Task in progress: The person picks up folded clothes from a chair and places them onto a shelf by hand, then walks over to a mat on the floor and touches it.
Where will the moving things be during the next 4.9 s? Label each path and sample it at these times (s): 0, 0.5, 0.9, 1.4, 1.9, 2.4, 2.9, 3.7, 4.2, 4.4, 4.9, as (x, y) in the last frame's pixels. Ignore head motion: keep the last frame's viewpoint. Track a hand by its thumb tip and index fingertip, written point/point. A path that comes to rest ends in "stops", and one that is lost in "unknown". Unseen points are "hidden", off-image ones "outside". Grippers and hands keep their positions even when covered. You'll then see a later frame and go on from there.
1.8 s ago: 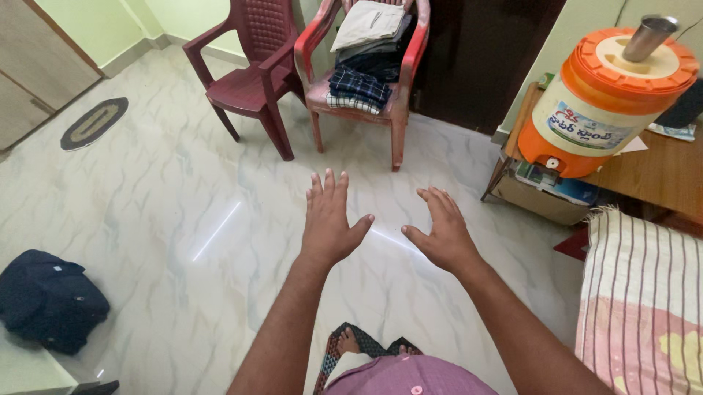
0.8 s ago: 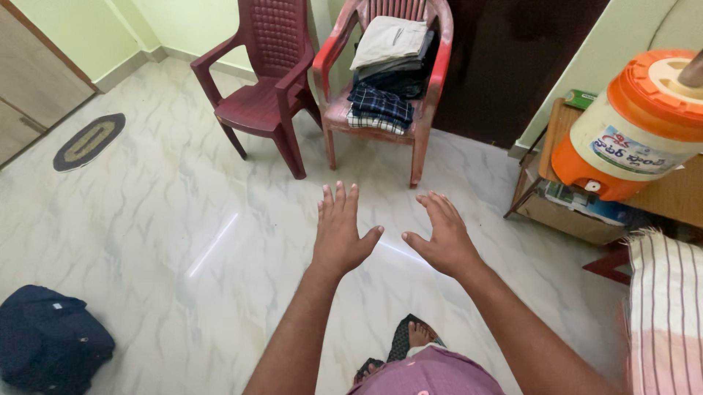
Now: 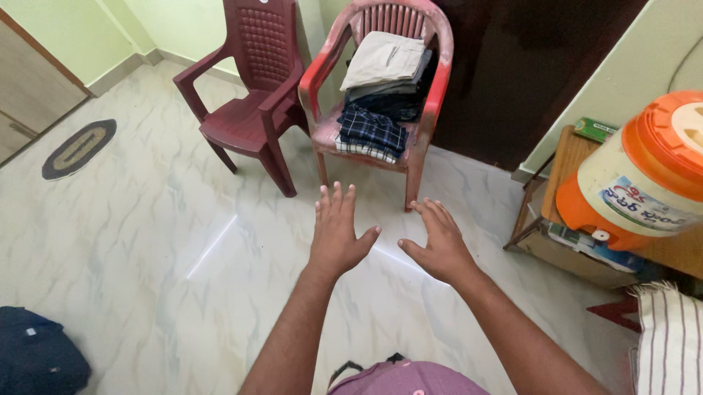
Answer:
folded black and blue plaid shirt: (372, 127) (372, 127) (372, 127) (372, 127) (372, 127) (372, 127) (372, 127) (372, 127) (391, 127) (391, 136) (397, 147)
left hand: (376, 229)/(349, 186) (356, 171)/(334, 133) (343, 138)/(325, 102) (358, 108)/(341, 77) (372, 70)/(356, 41) (372, 52)/(360, 23) (360, 47)/(351, 19) (370, 67)/(358, 55) (372, 78)/(363, 74) (371, 93)/(361, 95) (374, 100)/(369, 111)
right hand: (403, 244)/(415, 204) (378, 180)/(393, 148) (360, 147)/(375, 116) (369, 119)/(382, 92) (391, 78)/(403, 53) (381, 59)/(396, 36) (380, 44)/(389, 30) (403, 82)/(400, 80) (398, 102)/(400, 110) (400, 106)/(402, 115) (397, 108)/(398, 120)

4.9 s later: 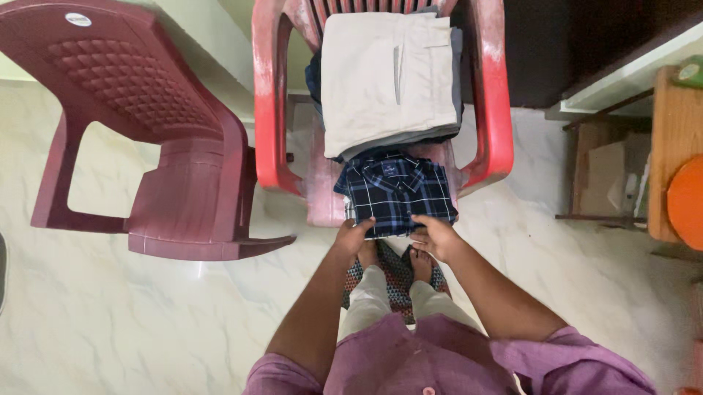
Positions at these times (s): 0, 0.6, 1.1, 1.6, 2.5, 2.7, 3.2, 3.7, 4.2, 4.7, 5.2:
folded black and blue plaid shirt: (398, 193) (403, 194) (436, 186) (460, 179) (582, 211) (623, 230) (692, 299) (697, 362) outside outside outside
left hand: (373, 218)/(364, 219) (375, 209)/(374, 215) (379, 193)/(394, 214) (414, 225)/(414, 209) (581, 303)/(590, 281) (668, 346)/(664, 305) outside outside outside outside outside
right hand: (413, 215)/(413, 219) (421, 200)/(419, 201) (452, 194)/(453, 191) (500, 205)/(498, 188) (688, 310)/(689, 280) outside outside outside outside outside outside

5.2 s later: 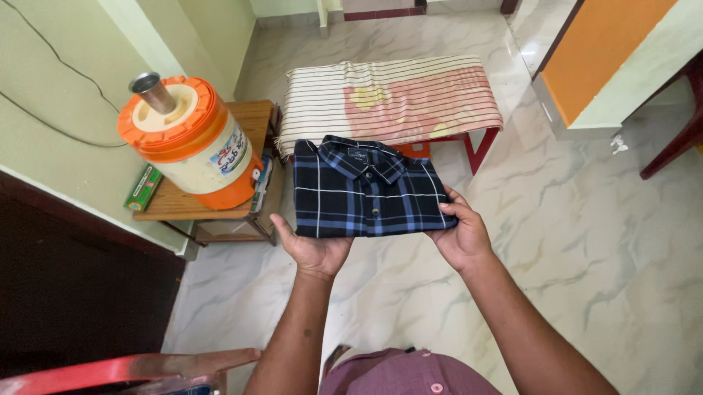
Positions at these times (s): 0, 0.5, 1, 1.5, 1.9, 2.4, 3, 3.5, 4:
folded black and blue plaid shirt: (369, 191) (393, 159) (444, 144) (523, 139) (554, 127) (573, 83) (597, 38) (642, 21) (655, 2)
left hand: (269, 214)/(323, 182) (306, 149)/(350, 135) (364, 117)/(407, 114) (441, 109)/(481, 104) (476, 98)/(513, 94) (511, 52)/(538, 55) (542, 11)/(565, 15) outside outside
right hand: (444, 206)/(437, 184) (470, 172)/(468, 149) (523, 171)/(515, 149) (617, 170)/(600, 143) (646, 159)/(628, 134) (651, 115)/(641, 98) (668, 66)/(659, 52) outside outside

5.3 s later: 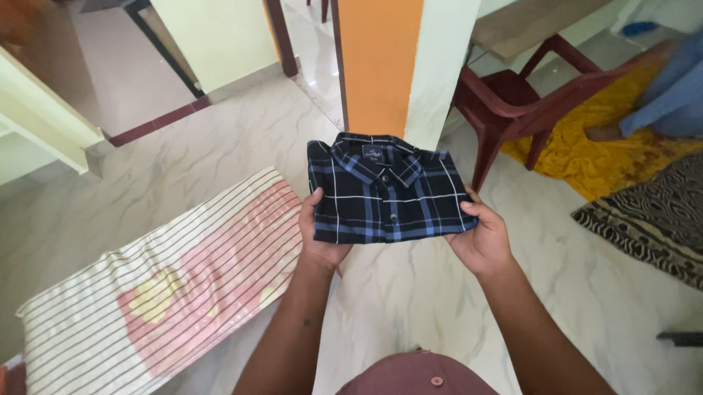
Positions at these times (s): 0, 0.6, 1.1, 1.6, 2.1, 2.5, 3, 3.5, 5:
folded black and blue plaid shirt: (389, 193) (399, 146) (384, 101) (391, 84) (393, 74) (387, 75) (380, 72) (363, 59) (296, 23)
left hand: (319, 189)/(348, 180) (336, 149)/(359, 137) (328, 105)/(350, 97) (339, 84)/(360, 78) (344, 73)/(365, 69) (338, 76)/(359, 71) (329, 72)/(350, 68) (316, 63)/(334, 58) (257, 32)/(273, 29)
right hand: (466, 206)/(451, 183) (468, 147)/(449, 130) (448, 100)/(435, 88) (448, 88)/(438, 79) (450, 78)/(438, 71) (444, 77)/(432, 69) (434, 72)/(423, 63) (415, 55)/(403, 49) (337, 12)/(327, 6)

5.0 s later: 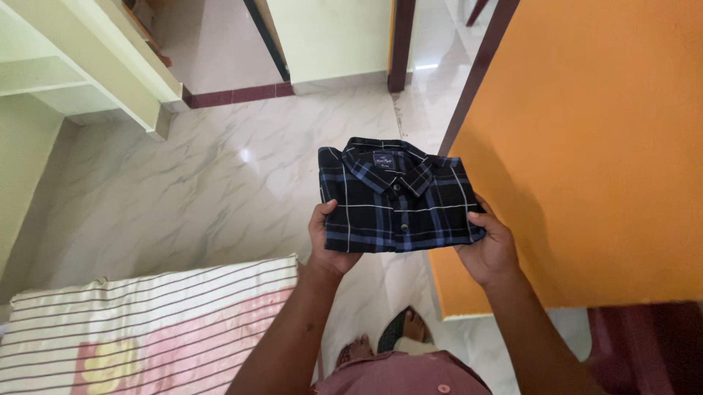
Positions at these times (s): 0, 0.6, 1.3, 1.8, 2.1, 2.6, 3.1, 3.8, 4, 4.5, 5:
folded black and blue plaid shirt: (399, 201) (398, 147) (337, 86) (322, 53) (315, 35) (292, 15) outside outside outside outside outside
left hand: (332, 200)/(362, 191) (341, 144)/(367, 138) (280, 86)/(305, 78) (268, 56)/(291, 51) (263, 39)/(284, 32) (241, 26)/(261, 20) (217, 5)/outside outside outside outside outside
right hand: (474, 214)/(462, 186) (455, 164)/(449, 147) (394, 90)/(391, 80) (374, 52)/(371, 45) (367, 33)/(363, 24) (340, 4)/outside outside outside outside outside outside

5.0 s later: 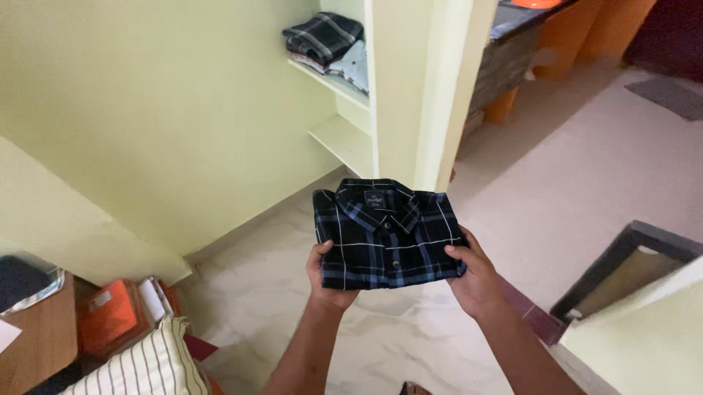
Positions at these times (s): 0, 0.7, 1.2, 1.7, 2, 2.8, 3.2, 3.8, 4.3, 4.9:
folded black and blue plaid shirt: (388, 237) (347, 160) (326, 129) (322, 109) (319, 86) (333, 60) (323, 40) (353, 1) outside outside
left hand: (328, 241)/(351, 226) (295, 169)/(313, 154) (274, 132)/(296, 124) (270, 110)/(292, 105) (269, 90)/(290, 85) (286, 56)/(306, 54) (278, 39)/(297, 34) outside outside outside
right hand: (451, 249)/(446, 223) (402, 163)/(397, 147) (377, 133)/(376, 120) (370, 114)/(370, 104) (368, 88)/(367, 78) (378, 67)/(379, 56) (362, 49)/(365, 38) (393, 7)/(392, 4) outside outside

